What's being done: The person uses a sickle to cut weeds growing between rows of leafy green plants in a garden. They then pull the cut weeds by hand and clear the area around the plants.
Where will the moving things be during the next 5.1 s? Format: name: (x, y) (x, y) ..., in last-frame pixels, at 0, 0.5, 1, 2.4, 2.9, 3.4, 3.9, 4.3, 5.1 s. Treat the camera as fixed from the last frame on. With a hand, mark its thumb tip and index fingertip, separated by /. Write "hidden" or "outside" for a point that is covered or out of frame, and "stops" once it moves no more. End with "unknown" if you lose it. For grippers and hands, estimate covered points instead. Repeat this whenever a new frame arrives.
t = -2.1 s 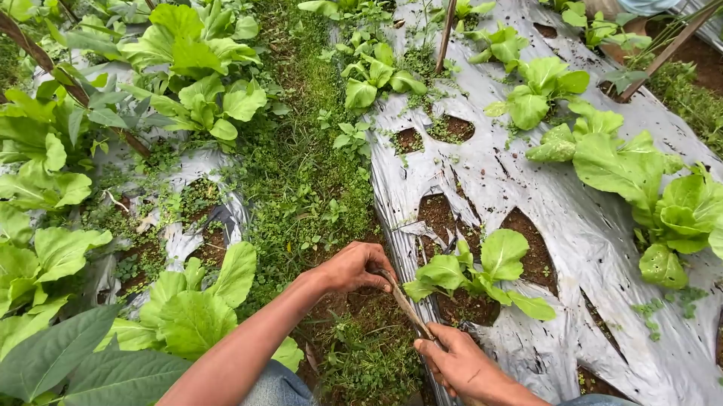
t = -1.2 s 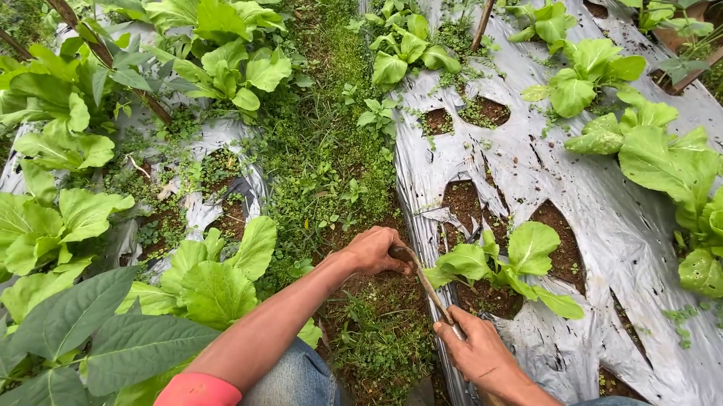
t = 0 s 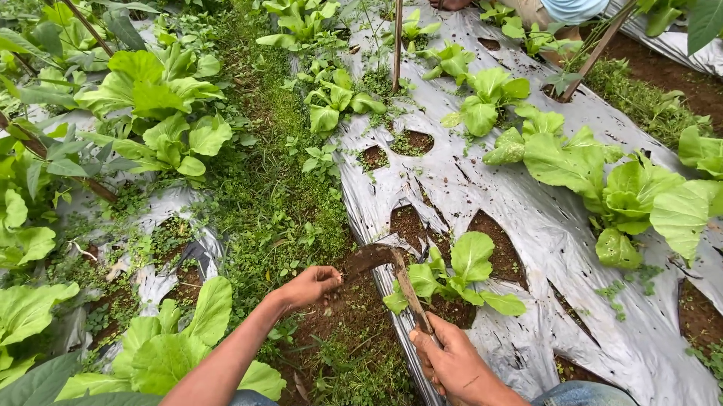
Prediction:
sickle with wooden handle: (417, 310) (404, 323) (405, 325) (409, 323) (410, 322) (427, 308) (433, 319) stops
left hand: (336, 281)/(341, 290) (345, 269)/(356, 271) (354, 284)/(346, 288) (349, 280)/(338, 282) (348, 283)/(339, 283) (340, 287)/(337, 287) (335, 277)/(345, 277) (331, 285)/(345, 275) (332, 252)/(323, 272)
right hand: (409, 333)/(412, 339) (398, 346)/(409, 355) (399, 345)/(403, 351) (402, 341)/(409, 350) (402, 340)/(407, 347) (418, 325)/(429, 333) (425, 340)/(430, 345) stops

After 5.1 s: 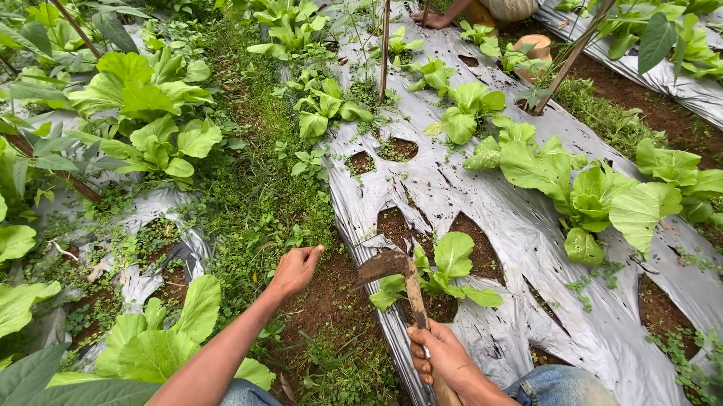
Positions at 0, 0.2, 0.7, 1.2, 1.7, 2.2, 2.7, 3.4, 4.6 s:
sickle with wooden handle: (419, 312) (421, 315) (473, 296) (406, 327) (406, 326) (408, 326) (409, 325) (413, 324) (438, 314)
left hand: (321, 249)/(312, 268) (318, 299)/(331, 291) (342, 290)/(342, 265) (362, 293)/(361, 278) (350, 294)/(350, 289) (346, 294)/(348, 288) (344, 296)/(337, 293) (341, 297)/(332, 292) (322, 298)/(324, 298)
right hand: (408, 331)/(417, 338) (411, 334)/(413, 339) (465, 298)/(459, 311) (398, 334)/(402, 352) (400, 336)/(402, 352) (403, 335)/(403, 351) (405, 333)/(403, 349) (405, 331)/(407, 347) (429, 319)/(427, 329)

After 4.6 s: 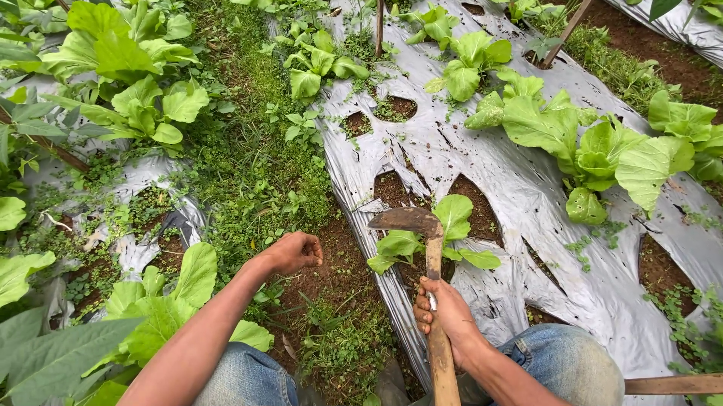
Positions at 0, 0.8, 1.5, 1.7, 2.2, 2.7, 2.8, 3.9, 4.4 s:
sickle with wooden handle: (434, 276) (485, 202) (507, 165) stops
bunch of small green weeds: hidden hidden hidden hidden hidden hidden (439, 96) (407, 95) (387, 101)
left hand: (318, 263)/(320, 263) (329, 245)/(327, 250) (403, 146)/(393, 134) (402, 147)/(388, 133) stops
right hand: (424, 282)/(423, 291) (480, 191)/(467, 201) (510, 154)/(517, 151) (473, 128)/(468, 126) (455, 99)/(463, 96) (454, 94)/(453, 96) (440, 97)/(438, 99) (407, 97)/(403, 99) (391, 107)/(389, 102)

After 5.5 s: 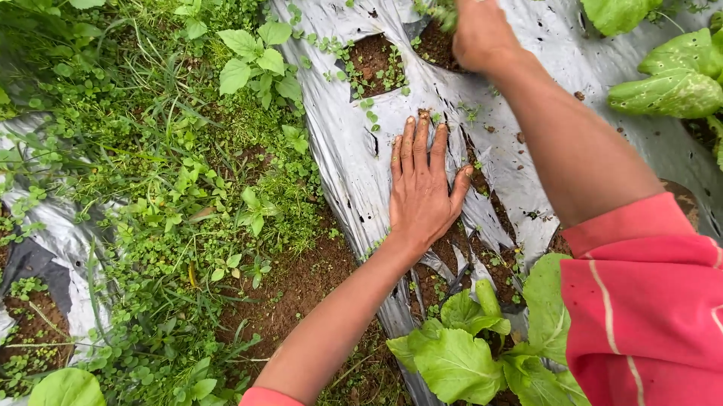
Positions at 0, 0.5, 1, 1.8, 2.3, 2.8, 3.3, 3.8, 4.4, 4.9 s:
bunch of small green weeds: (442, 14) (475, 110) (384, 77) (363, 53) (353, 74) (378, 41) (351, 73) (383, 53) (454, 86) (433, 121)
left hand: (470, 169)/(441, 124) (470, 172)/(442, 126) (468, 172)/(442, 128) (464, 174)/(444, 132) (463, 175)/(444, 132) (464, 175)/(446, 133) (462, 176)/(443, 136) (464, 173)/(446, 134) (463, 177)/(443, 142) (383, 219)/(394, 193)
right hand: (472, 35)/(450, 21) (494, 124)/(485, 106) (407, 92)/(411, 85) (393, 79)/(364, 50) (375, 93)/(343, 54) (374, 65)/(361, 40) (377, 90)/(356, 59) (403, 62)/(392, 61) (463, 109)/(451, 83) (448, 141)/(442, 128)

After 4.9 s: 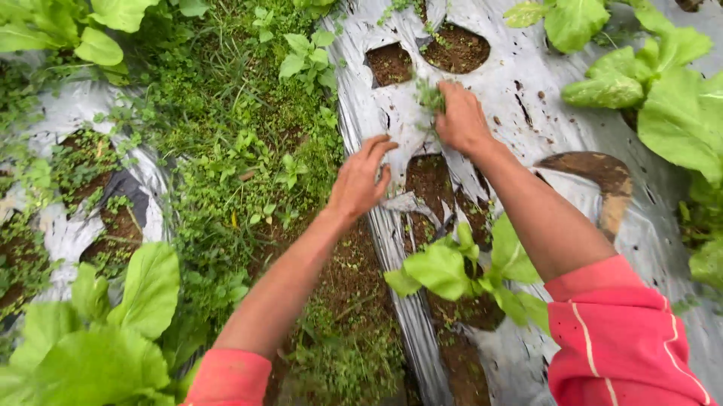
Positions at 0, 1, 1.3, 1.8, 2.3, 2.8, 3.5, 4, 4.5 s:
tiny weed sprig: hidden hidden hidden hidden (494, 203) (448, 322) (461, 399) (464, 378) (452, 403)
left hand: (389, 165)/(398, 146) outside outside/(437, 356) (416, 367)/(420, 316) (416, 364)/(418, 311) outside/(425, 325) outside (436, 376)/(433, 378) outside/(426, 402)
right hand: (441, 115)/(437, 105) (503, 236)/(491, 213) (498, 231)/(488, 206) (491, 215)/(482, 202) (490, 204)/(489, 201) (462, 314)/(454, 308) (481, 378)/(478, 375) (471, 381)/(464, 379) outside/(425, 405)

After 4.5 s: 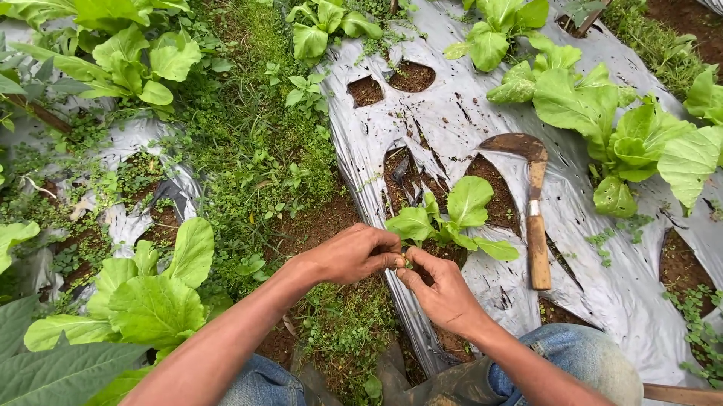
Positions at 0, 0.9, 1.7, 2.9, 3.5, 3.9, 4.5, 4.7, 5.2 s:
left hand: (401, 265)/(390, 268) (233, 286)/(245, 270) (248, 324)/(236, 321) (135, 326)/(138, 311) (149, 325)/(142, 316) (159, 326)/(148, 323) (168, 328)/(148, 326) stops
right hand: (399, 270)/(390, 268) (352, 349)/(343, 334) (303, 338)/(309, 332) (206, 307)/(200, 295) (204, 283)/(200, 279) (184, 273)/(177, 264) (191, 290)/(186, 287) (196, 266)/(191, 264) (195, 261)/(186, 255)

